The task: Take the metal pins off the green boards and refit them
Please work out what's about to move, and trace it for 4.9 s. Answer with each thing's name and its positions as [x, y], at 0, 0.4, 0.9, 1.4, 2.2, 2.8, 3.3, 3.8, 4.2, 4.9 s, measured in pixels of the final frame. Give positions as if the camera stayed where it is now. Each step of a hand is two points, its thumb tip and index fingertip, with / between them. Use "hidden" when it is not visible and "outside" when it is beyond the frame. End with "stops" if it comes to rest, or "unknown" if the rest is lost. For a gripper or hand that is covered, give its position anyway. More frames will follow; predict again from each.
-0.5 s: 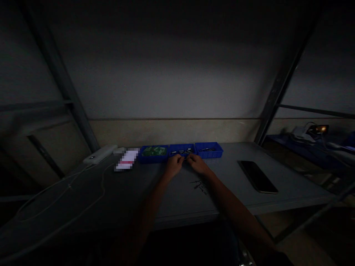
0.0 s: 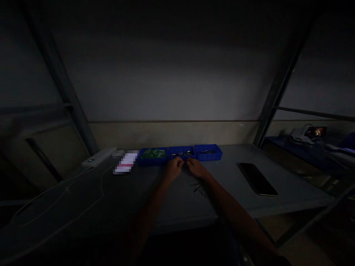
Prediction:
small metal pin: [185, 161] [186, 160] [183, 160] [184, 157] [194, 155] hidden hidden hidden hidden hidden
small metal pin: hidden hidden hidden hidden hidden [199, 175] [190, 165] [187, 162] [176, 171] [180, 173]
left hand: [183, 162]/[184, 163] [184, 159]/[184, 164] [181, 160]/[182, 165] [180, 156]/[181, 163] [189, 166]/[189, 164] [195, 176]/[197, 177] [188, 166]/[190, 166] [186, 163]/[187, 166] [175, 172]/[175, 174] [178, 175]/[180, 178]
right hand: [187, 162]/[187, 166] [186, 161]/[186, 165] [183, 160]/[185, 167] [185, 158]/[186, 163] [196, 154]/[197, 160] [206, 150]/[205, 151] [192, 155]/[193, 161] [186, 159]/[186, 162] [240, 170]/[247, 161] [255, 188]/[262, 180]

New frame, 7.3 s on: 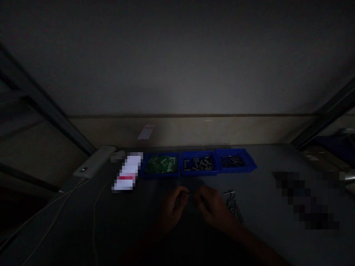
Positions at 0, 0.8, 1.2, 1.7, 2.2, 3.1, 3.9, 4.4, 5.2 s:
small metal pin: [191, 194] [210, 176] hidden hidden hidden hidden hidden hidden hidden
small metal pin: hidden hidden [219, 217] [206, 198] [197, 187] [202, 191] [211, 189] hidden hidden
left hand: [187, 194]/[189, 195] [191, 199]/[193, 197] [215, 224]/[214, 215] [199, 205]/[204, 207] [190, 191]/[195, 187] [198, 191]/[198, 194] [206, 195]/[205, 192] [204, 193]/[204, 191] [206, 192]/[207, 192]
right hand: [197, 198]/[196, 203] [215, 179]/[215, 182] [244, 179]/[246, 172] [218, 193]/[215, 188] [201, 192]/[203, 198] [205, 192]/[209, 201] [215, 189]/[218, 197] [229, 175]/[234, 164] [213, 199]/[209, 196]

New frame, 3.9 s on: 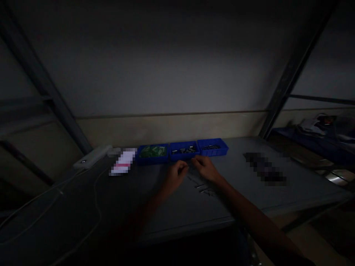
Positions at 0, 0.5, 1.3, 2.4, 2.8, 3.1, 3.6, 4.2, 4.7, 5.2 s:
right hand: [192, 159]/[196, 167] [206, 153]/[210, 147] [194, 171]/[191, 171] [196, 172]/[192, 175] [196, 171]/[194, 174] [196, 171]/[194, 174] [196, 168]/[194, 171] [195, 169]/[192, 170] [193, 167]/[192, 169] [213, 145]/[215, 144]

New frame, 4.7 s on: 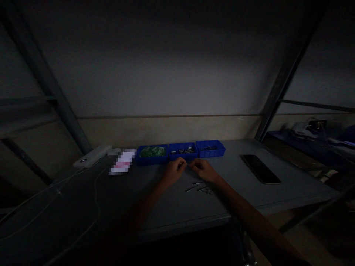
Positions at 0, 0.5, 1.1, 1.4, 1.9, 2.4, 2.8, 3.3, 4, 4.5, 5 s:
small metal pin: hidden [193, 168] [189, 164] [189, 162] [189, 162] [189, 163] [209, 148] hidden hidden hidden hidden
small metal pin: hidden hidden hidden hidden hidden hidden [202, 184] [191, 165] [190, 164] stops
left hand: [186, 164]/[187, 166] [190, 170]/[190, 170] [187, 164]/[187, 165] [186, 164]/[187, 167] [185, 161]/[187, 166] [186, 163]/[187, 166] [200, 186]/[199, 185] [187, 170]/[188, 167] [188, 166]/[188, 169] [185, 162]/[187, 168] [186, 163]/[187, 167]
right hand: [191, 167]/[190, 169] [210, 146]/[213, 145] [192, 163]/[191, 167] [192, 164]/[191, 166] [193, 164]/[192, 167] [191, 165]/[192, 171] [206, 149]/[213, 147] [194, 160]/[194, 166] [191, 163]/[193, 167] [192, 162]/[194, 165] [190, 164]/[194, 171]

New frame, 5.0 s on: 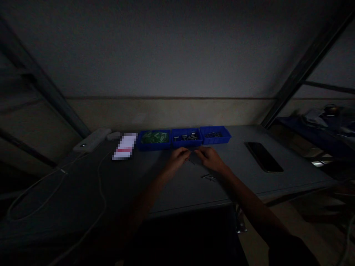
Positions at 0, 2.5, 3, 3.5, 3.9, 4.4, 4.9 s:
small metal pin: hidden hidden [186, 149] [179, 153] [182, 149] [178, 141] hidden
left hand: [190, 152]/[191, 155] [193, 161]/[197, 160] [182, 152]/[183, 149] [178, 156]/[177, 154] [181, 148]/[180, 154] [176, 148]/[176, 150] [183, 159]/[185, 157]

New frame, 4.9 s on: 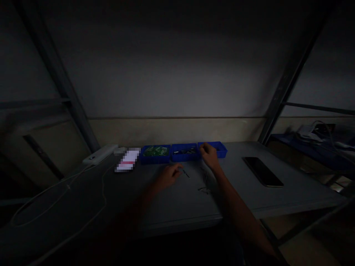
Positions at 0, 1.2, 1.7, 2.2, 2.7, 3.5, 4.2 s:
small metal pin: [185, 174] [180, 160] [182, 161] [181, 160] [182, 160] [182, 160] hidden
left hand: [182, 171]/[183, 170] [179, 159]/[179, 166] [180, 162]/[179, 163] [180, 159]/[179, 166] [181, 161]/[180, 161] [181, 162]/[180, 163] [221, 194]/[220, 174]
right hand: [201, 147]/[199, 150] [182, 160]/[185, 165] [183, 156]/[186, 164] [182, 157]/[186, 164] [184, 154]/[187, 163] [182, 155]/[185, 163] [217, 140]/[216, 146]

